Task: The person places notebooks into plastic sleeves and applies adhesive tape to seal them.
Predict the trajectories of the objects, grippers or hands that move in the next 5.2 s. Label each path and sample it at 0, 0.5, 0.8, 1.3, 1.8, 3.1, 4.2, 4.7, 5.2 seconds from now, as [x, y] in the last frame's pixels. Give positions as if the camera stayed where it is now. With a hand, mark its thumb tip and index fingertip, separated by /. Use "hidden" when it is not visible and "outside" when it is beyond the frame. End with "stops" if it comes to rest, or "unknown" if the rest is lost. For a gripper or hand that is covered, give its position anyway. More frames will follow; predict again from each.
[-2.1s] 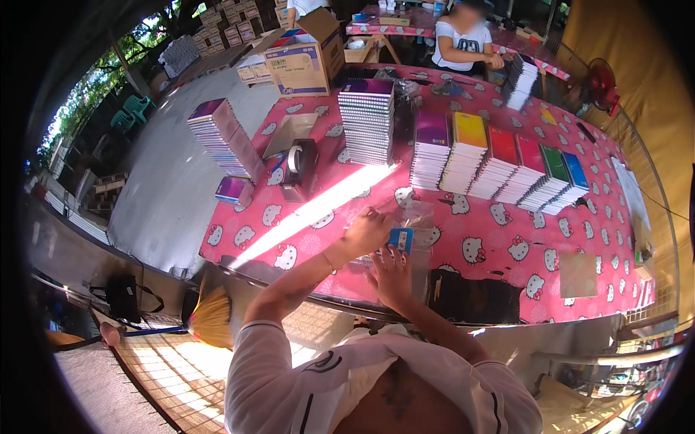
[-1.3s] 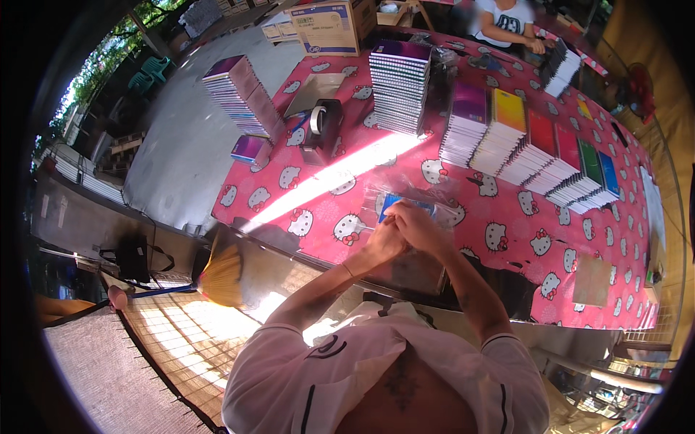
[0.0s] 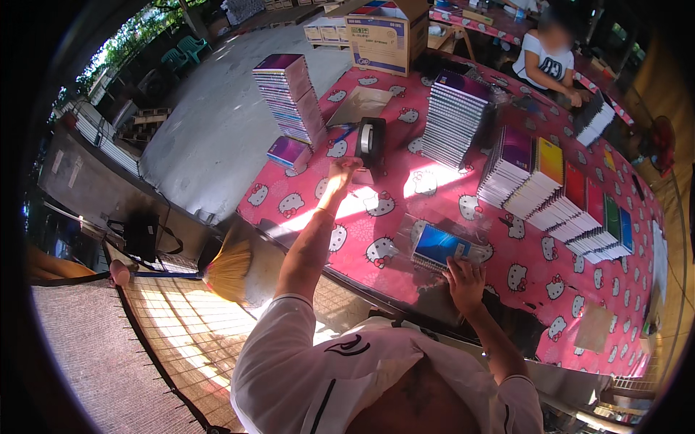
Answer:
left hand: [360, 164]/[358, 162] [411, 220]/[409, 221] [440, 255]/[424, 249] [437, 264]/[446, 253] [359, 170]/[347, 158] [445, 229]/[453, 225] [427, 249]/[435, 236] [424, 198]/[414, 183] [362, 158]/[360, 157]
right hand: [447, 274]/[450, 260] [445, 274]/[449, 261] [442, 274]/[447, 263] [469, 219]/[461, 220] [460, 260]/[460, 247] [459, 239]/[458, 228] [447, 253]/[448, 242] [451, 238]/[457, 223] [451, 236]/[456, 223]

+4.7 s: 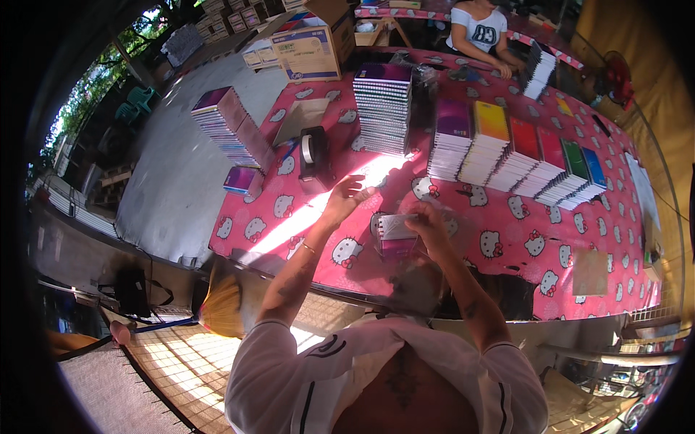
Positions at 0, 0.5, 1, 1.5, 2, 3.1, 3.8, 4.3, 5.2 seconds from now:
clear plastic sleeve: [404, 233] [402, 233] [404, 234] [402, 234] [420, 233] [401, 241] [400, 237] [416, 228] [403, 236]
left hand: [371, 192]/[360, 180] [307, 170]/[306, 169] [345, 190]/[342, 190] [397, 210]/[396, 209] [406, 236]/[398, 206] [311, 180]/[312, 179] [382, 224]/[390, 220] [401, 226]/[410, 224] [395, 236]/[402, 215]
right hand: [406, 223]/[409, 207] [406, 221]/[409, 207] [407, 221]/[409, 208] [405, 219]/[408, 204] [383, 271]/[381, 260] [396, 238]/[399, 226] [406, 222]/[411, 208] [410, 258]/[414, 230] [411, 237]/[412, 212]

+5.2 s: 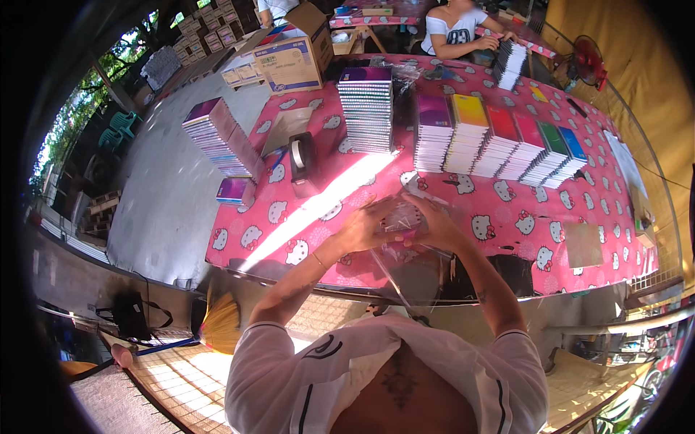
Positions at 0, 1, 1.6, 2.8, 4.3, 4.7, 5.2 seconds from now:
bundle of small spiral notebooks: [400, 221] [402, 220] [402, 222] [401, 220] [254, 176] stops
clear plastic sleeve: [401, 225] [400, 225] [402, 225] [402, 223] [254, 176] stops
blue spiral notebook: [572, 143] [572, 143] [572, 143] [572, 143] [572, 143] [576, 139] [525, 241]
green spiral notebook: [553, 138] [553, 138] [553, 138] [553, 138] [553, 138] [553, 130] [531, 237]
left hand: [393, 226]/[398, 205] [305, 174]/[303, 175] [311, 168]/[304, 174] [392, 198]/[391, 199] [465, 178]/[464, 152] [545, 157]/[552, 143] [514, 219]/[509, 215]
right hand: [409, 225]/[407, 200] [411, 213]/[415, 199] [405, 215]/[411, 199] [415, 213]/[420, 199] [499, 192]/[515, 170] [577, 173]/[581, 160] [513, 230]/[507, 226]

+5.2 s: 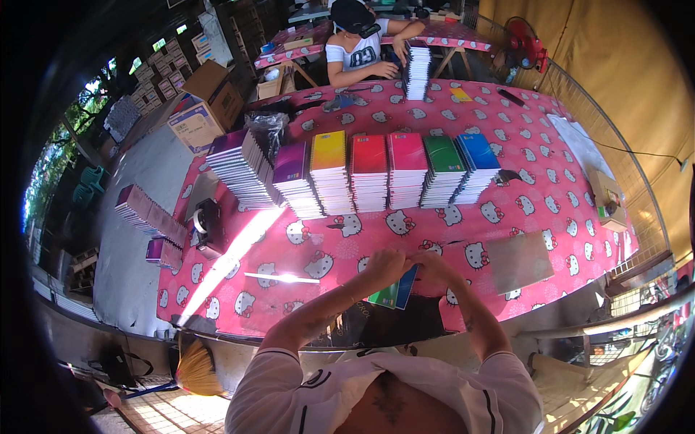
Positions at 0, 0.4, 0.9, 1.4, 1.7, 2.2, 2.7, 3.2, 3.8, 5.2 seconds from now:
pair of yellow spiral notebooks: [328, 150] [328, 150] [329, 150] [333, 156] [404, 252] [399, 284] [393, 284] [393, 284] [393, 284] hidden
red spiral notebook: [368, 153] [368, 153] [368, 153] [368, 153] [368, 153] [368, 153] [375, 188] [397, 308] [397, 308] [350, 350]
pink spiral notebook: [407, 151] [407, 151] [407, 151] [407, 151] [407, 151] [407, 151] [403, 220] [410, 265] hidden hidden
green spiral notebook: [442, 153] [442, 153] [442, 153] [442, 153] [442, 153] [442, 153] [442, 153] [460, 155] [390, 279] hidden
blue spiral notebook: [478, 151] [478, 151] [478, 151] [478, 151] [478, 151] [478, 151] [478, 151] [492, 153] [408, 271] [406, 259]
purple spiral notebook: [289, 162] [289, 162] [289, 162] [289, 162] [289, 162] [289, 162] [289, 162] [289, 162] [289, 162] [393, 290]
left hand: [407, 256]/[401, 252] [341, 175]/[332, 147] [327, 170]/[335, 155] [329, 178]/[336, 161] [370, 259]/[394, 249] [384, 308]/[386, 294] [370, 186]/[371, 173] [455, 193]/[454, 176] [375, 296]/[387, 286] [365, 298]/[370, 276]
right hand: [418, 263]/[409, 260] [406, 182]/[409, 158] [412, 249]/[414, 232] [402, 261]/[402, 247] [424, 242]/[415, 229] [423, 254]/[428, 238] [410, 252]/[406, 236] [496, 179]/[495, 162] [427, 270]/[430, 258] [400, 276]/[396, 270]

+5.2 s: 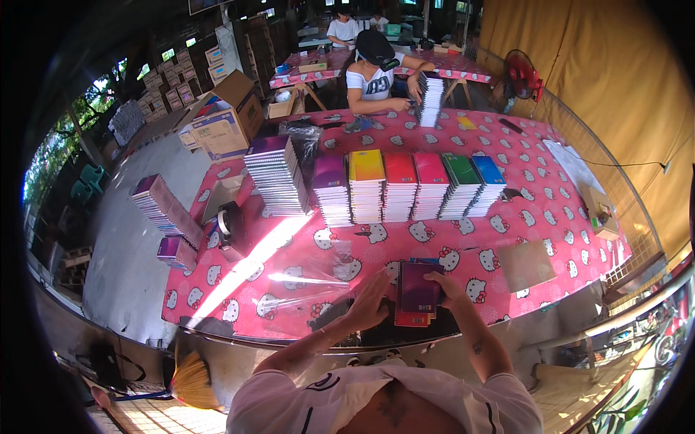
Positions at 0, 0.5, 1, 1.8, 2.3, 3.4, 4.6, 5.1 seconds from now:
blue spiral notebook: hidden [396, 299] [400, 301] [269, 283] [236, 271] [307, 282] stops
clear plastic sleeve: [309, 282] [309, 282] [309, 282] [316, 276] [309, 285] [313, 295] [312, 303] [309, 276]
left hand: [388, 300]/[394, 278] [396, 309]/[388, 272] [397, 306]/[391, 268] [256, 277]/[261, 278] [226, 263]/[228, 263] [288, 274]/[282, 283] [279, 291]/[282, 289] [292, 254]/[295, 250]
right hand: [422, 276]/[415, 273] [398, 308]/[416, 278] [392, 307]/[410, 280] [328, 267]/[329, 256] [325, 319]/[322, 315] [329, 283]/[332, 281] [338, 276]/[340, 275] [294, 315]/[291, 293]

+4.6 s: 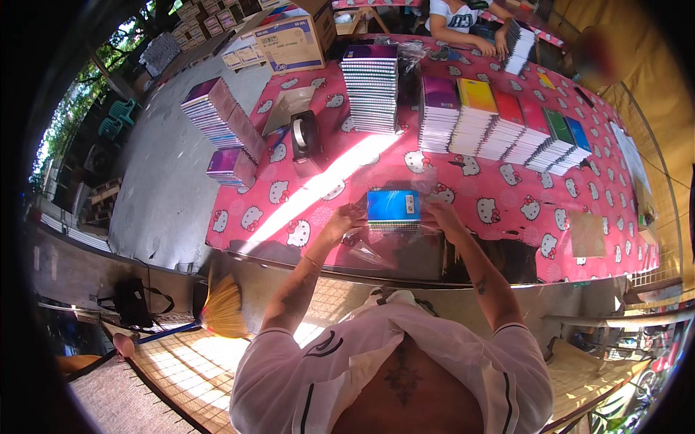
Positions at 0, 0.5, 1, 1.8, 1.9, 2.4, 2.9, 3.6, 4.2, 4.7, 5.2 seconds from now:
blue spiral notebook: [393, 206] [392, 208] [394, 209] [393, 206] [392, 207] [393, 206] [379, 205] [392, 208] [397, 209] [388, 209] [391, 209]
clear plastic sleeve: [393, 230] [395, 201] [399, 196] [398, 198] [398, 200] [400, 202] [390, 202] [389, 213] [395, 211] [387, 212] [397, 207]
left hand: [360, 213]/[362, 212] [376, 174]/[379, 170] [386, 177]/[388, 167] [393, 210]/[395, 204] [392, 212]/[395, 206] [390, 219]/[395, 205] [387, 215]/[391, 207] [302, 161]/[297, 158] [302, 152]/[302, 157] [293, 175]/[289, 177] [394, 211]/[379, 213]
right hand: [428, 204]/[428, 204] [377, 242]/[379, 217] [381, 241]/[382, 217] [379, 238]/[382, 216] [381, 235]/[383, 215] [398, 197]/[405, 187] [396, 215]/[400, 198] [402, 233]/[401, 213] [405, 234]/[405, 213] [403, 235]/[402, 215] [401, 237]/[402, 221]

